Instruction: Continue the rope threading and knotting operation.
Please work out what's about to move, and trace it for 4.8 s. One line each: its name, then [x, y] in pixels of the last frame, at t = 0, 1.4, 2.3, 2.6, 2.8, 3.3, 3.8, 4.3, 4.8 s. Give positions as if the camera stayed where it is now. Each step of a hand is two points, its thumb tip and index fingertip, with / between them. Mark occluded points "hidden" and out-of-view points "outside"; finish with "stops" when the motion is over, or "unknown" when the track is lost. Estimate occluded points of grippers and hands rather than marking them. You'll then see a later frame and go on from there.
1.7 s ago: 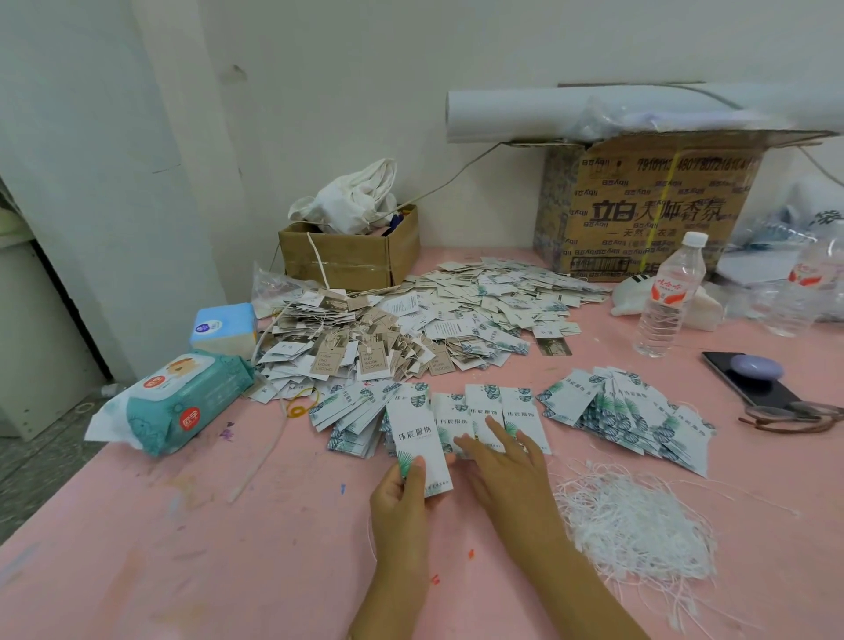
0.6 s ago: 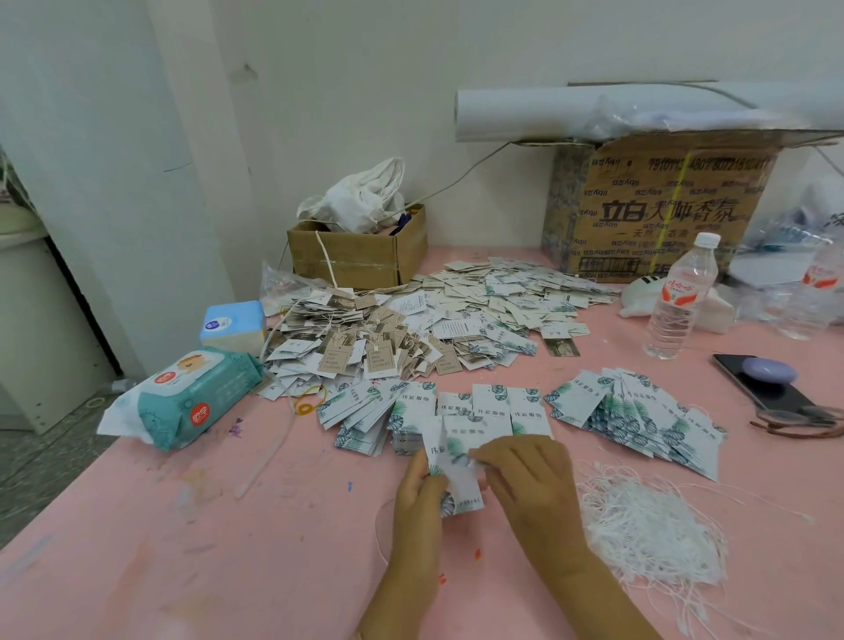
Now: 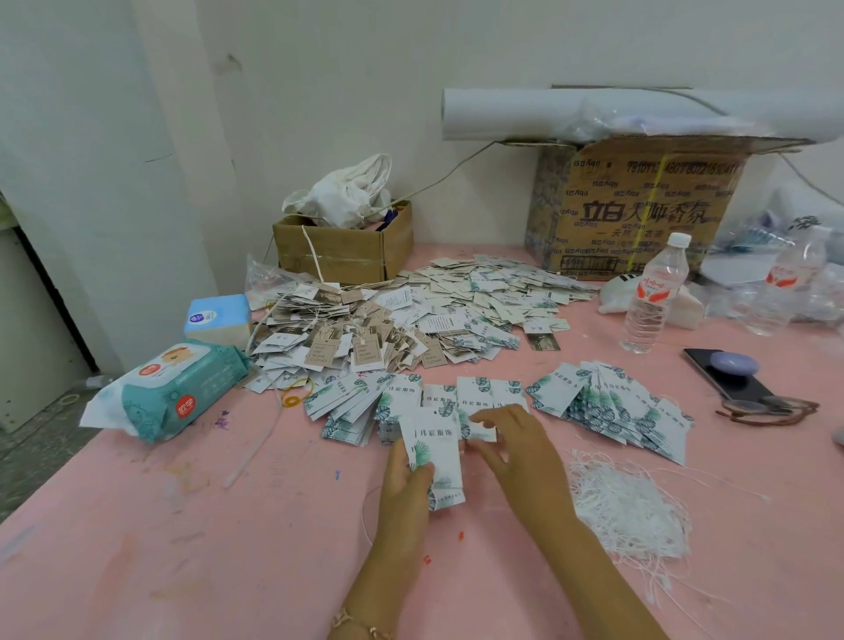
white leaf-print label: [438, 450] [446, 455] [413, 450] [405, 468] [393, 462] [381, 454] [354, 456] [362, 457] [444, 455]
thin white string: hidden [473, 468] [462, 454] [460, 446] [456, 456] [466, 460] [446, 460] [440, 462] [472, 471]
left hand: [430, 471]/[428, 424] [472, 468]/[479, 470] [434, 445]/[440, 438] [399, 435]/[409, 422] [393, 433]/[403, 417] [383, 438]/[391, 425] [354, 438]/[358, 427] [358, 433]/[362, 419] [474, 479]/[476, 464]
right hand: [471, 439]/[473, 421] [470, 469]/[478, 462] [484, 465]/[481, 467] [507, 459]/[493, 478] [523, 444]/[514, 478] [552, 438]/[545, 473] [539, 446]/[537, 465] [478, 475]/[480, 477] [474, 467]/[471, 467]

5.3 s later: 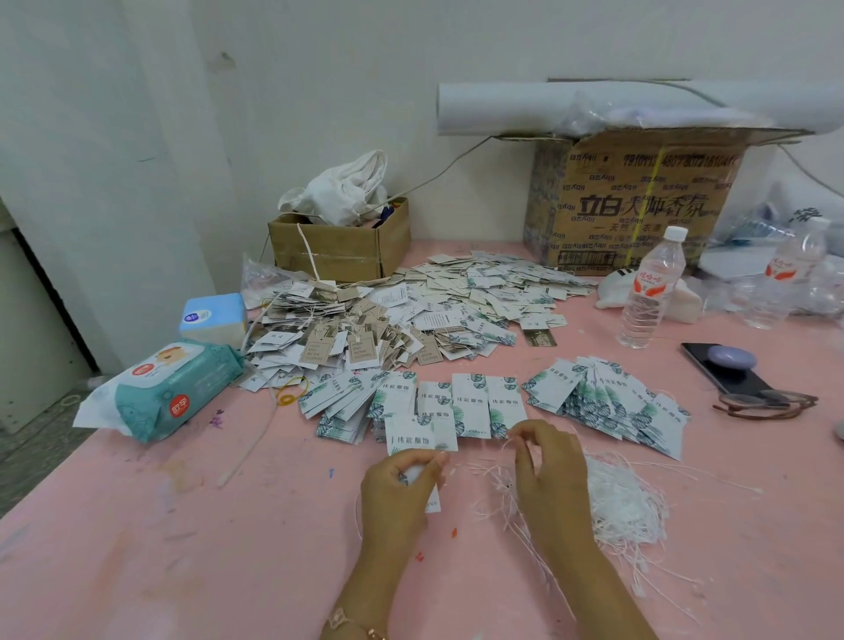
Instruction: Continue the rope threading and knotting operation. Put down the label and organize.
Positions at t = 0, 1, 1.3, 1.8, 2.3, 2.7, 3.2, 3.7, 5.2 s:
white leaf-print label: [413, 446] [421, 453] [426, 454] [430, 456] [453, 465] [454, 468] [458, 449] [475, 444] [466, 480]
thin white string: [472, 450] [460, 446] [462, 467] [457, 472] [485, 439] [486, 438] [486, 439] [483, 445] [494, 439]
left hand: [448, 454]/[447, 460] [439, 451]/[442, 424] [442, 456]/[447, 426] [452, 459]/[456, 431] [467, 479]/[445, 410] [465, 469]/[468, 438] [457, 460]/[474, 419] [458, 467]/[485, 431] [456, 439]/[472, 434]
right hand: [514, 443]/[506, 436] [475, 453]/[465, 441] [457, 475]/[451, 456] [450, 483]/[447, 462] [494, 435]/[474, 445] [496, 433]/[477, 434] [492, 432]/[491, 464] [482, 446]/[487, 479] [488, 440]/[474, 445]

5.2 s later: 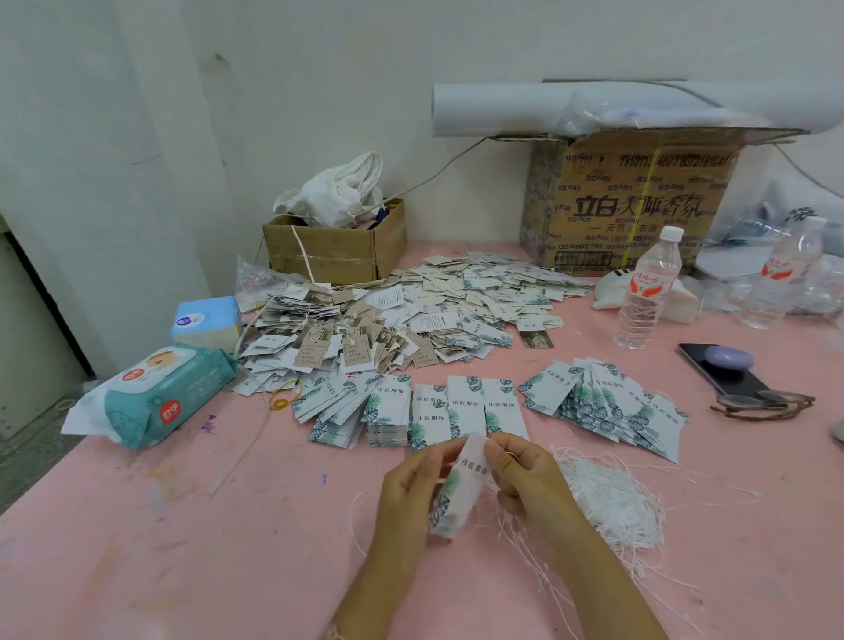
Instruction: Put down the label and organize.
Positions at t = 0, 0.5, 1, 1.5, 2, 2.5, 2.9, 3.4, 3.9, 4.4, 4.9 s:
white leaf-print label: hidden hidden [440, 530] [421, 525] [450, 567] [455, 571] [457, 570] [456, 570] [459, 575] [457, 559] [425, 480]
white leaf-print label: [460, 486] [452, 512] [455, 507] [441, 496] [464, 526] [469, 530] [469, 530] [468, 531] [464, 533] [466, 521] [429, 474]
thin white string: [489, 443] [479, 462] [466, 461] [458, 449] [458, 461] [455, 463] [456, 459] [455, 461] [455, 466] [437, 459] [369, 433]
left hand: [450, 444]/[466, 438] [458, 474]/[461, 459] [426, 453]/[429, 455] [384, 442]/[388, 443] [446, 461]/[446, 460] [454, 469]/[456, 461] [457, 467]/[458, 452] [458, 468]/[459, 455] [460, 470]/[456, 465] [423, 443]/[427, 444] [353, 435]/[370, 424]
right hand: [483, 444]/[469, 449] [461, 465]/[471, 467] [488, 441]/[478, 447] [495, 443]/[487, 434] [470, 459]/[471, 449] [457, 467]/[456, 458] [459, 465]/[458, 456] [457, 466]/[456, 458] [455, 469]/[453, 466] [449, 472]/[450, 435] [452, 476]/[435, 463]

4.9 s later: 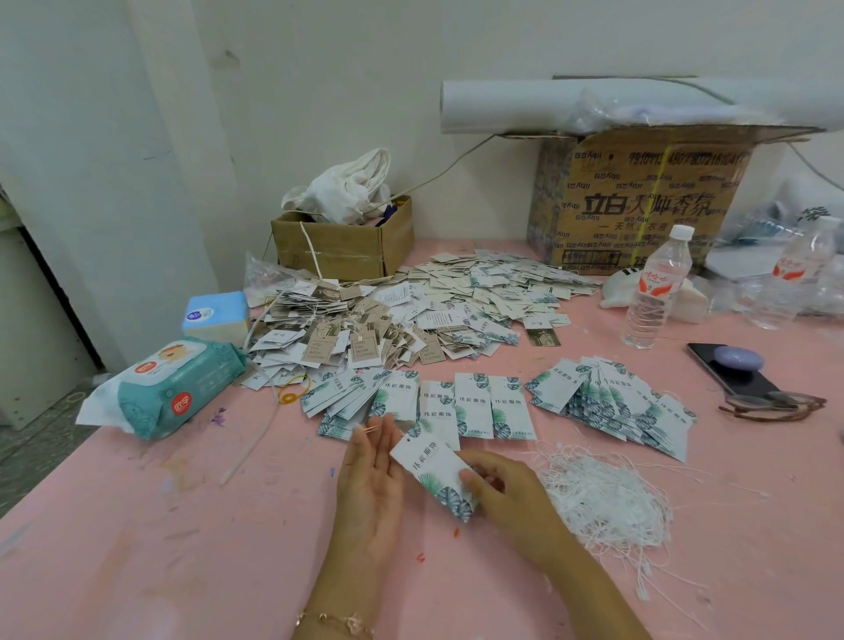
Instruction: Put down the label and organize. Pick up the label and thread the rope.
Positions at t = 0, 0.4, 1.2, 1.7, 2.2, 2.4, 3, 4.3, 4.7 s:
white leaf-print label: [433, 475] [447, 436] hidden hidden hidden hidden hidden hidden hidden
white leaf-print label: [438, 468] [469, 435] [606, 381] [623, 386] [631, 388] stops
white leaf-print label: [510, 408] [510, 408] [510, 408] [510, 408] [510, 408] [507, 408] [509, 410] [385, 437] [404, 447]
white leaf-print label: [439, 413] [439, 413] [439, 413] [439, 413] [439, 413] [439, 413] [439, 413] [437, 421] [458, 418]
left hand: [362, 430]/[379, 418] [370, 430]/[381, 433] [414, 449]/[421, 441] [415, 453]/[420, 443] [414, 450]/[421, 440] [415, 453]/[422, 440] [424, 449]/[444, 449] [387, 434]/[389, 429] [407, 447]/[400, 416]
right hand: [459, 471]/[442, 458] [490, 443]/[493, 448] [623, 392]/[625, 392] [620, 402]/[650, 401] [491, 444]/[495, 403] [501, 444]/[503, 406] [524, 436]/[522, 419] [456, 465]/[452, 441] [494, 427]/[486, 418]

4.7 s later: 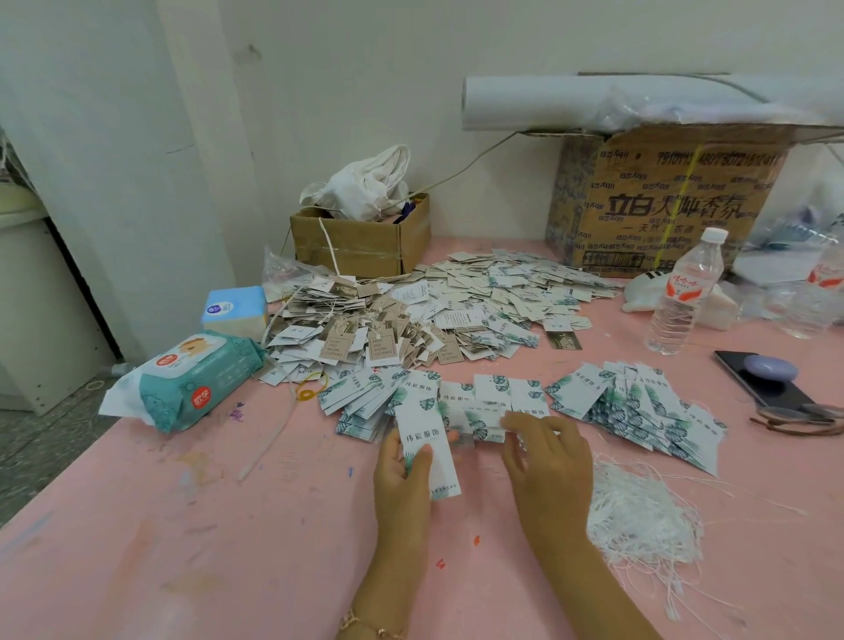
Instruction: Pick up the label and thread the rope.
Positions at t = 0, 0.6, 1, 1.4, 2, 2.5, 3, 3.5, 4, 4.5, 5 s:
white leaf-print label: [427, 450] [450, 506] hidden hidden hidden hidden hidden hidden hidden hidden hidden
white leaf-print label: [480, 421] [447, 458] [452, 470] [451, 467] [465, 465] [472, 466] [443, 458] [434, 454] [455, 463] [456, 465] [432, 451]
thin white string: hidden hidden [531, 480] [516, 479] [498, 479] [503, 478] [490, 465] [507, 473] [490, 464] [526, 456] [525, 455]
left hand: [427, 449]/[420, 418] [447, 466]/[450, 436] [452, 469]/[450, 429] [471, 465]/[487, 448] [504, 485]/[507, 463] [515, 495]/[514, 475] [475, 460]/[479, 453] [454, 453]/[463, 450] [492, 469]/[494, 468] [497, 474]/[495, 477] [477, 460]/[472, 464]
right hand: [517, 432]/[509, 422] [468, 490]/[462, 477] [529, 473]/[534, 467] [546, 447]/[544, 449] [501, 472]/[499, 469] [501, 474]/[498, 468] [508, 469]/[501, 479] [559, 452]/[557, 463] [484, 478]/[487, 475] [576, 430]/[568, 433] [606, 432]/[603, 415]

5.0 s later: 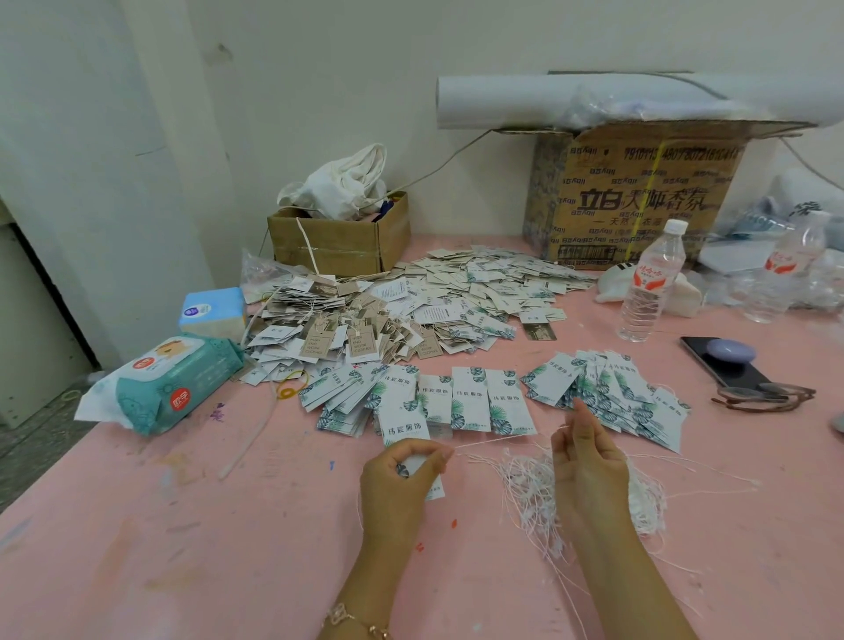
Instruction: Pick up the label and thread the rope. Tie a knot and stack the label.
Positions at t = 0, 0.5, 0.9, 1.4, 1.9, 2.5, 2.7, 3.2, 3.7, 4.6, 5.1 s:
white leaf-print label: hidden hidden hidden hidden hidden hidden hidden hidden hidden [443, 502] [454, 519]
white leaf-print label: [409, 441] [428, 447] [432, 451] [465, 471] [467, 469] [469, 469] [471, 470] [469, 486] [471, 498] [468, 478] [461, 483]
thin white string: [498, 441] [463, 459] [458, 467] [485, 438] [487, 435] [492, 438] [504, 486] [500, 444] [485, 448] [482, 447] [472, 452]
left hand: [452, 447]/[448, 451] [470, 459]/[465, 472] [463, 454]/[466, 472] [482, 474]/[448, 397] [479, 473]/[477, 429] [480, 473]/[472, 428] [482, 476]/[478, 426] [459, 443]/[475, 451] [471, 460]/[481, 455] [414, 437]/[415, 435] [418, 437]/[421, 433]
right hand: [574, 415]/[571, 399] [464, 458]/[460, 442] [462, 467]/[463, 456] [491, 443]/[485, 440] [490, 445]/[487, 437] [484, 444]/[490, 441] [487, 439]/[487, 445] [481, 444]/[487, 449] [470, 454]/[479, 458] [508, 433]/[509, 404] [501, 436]/[500, 419]

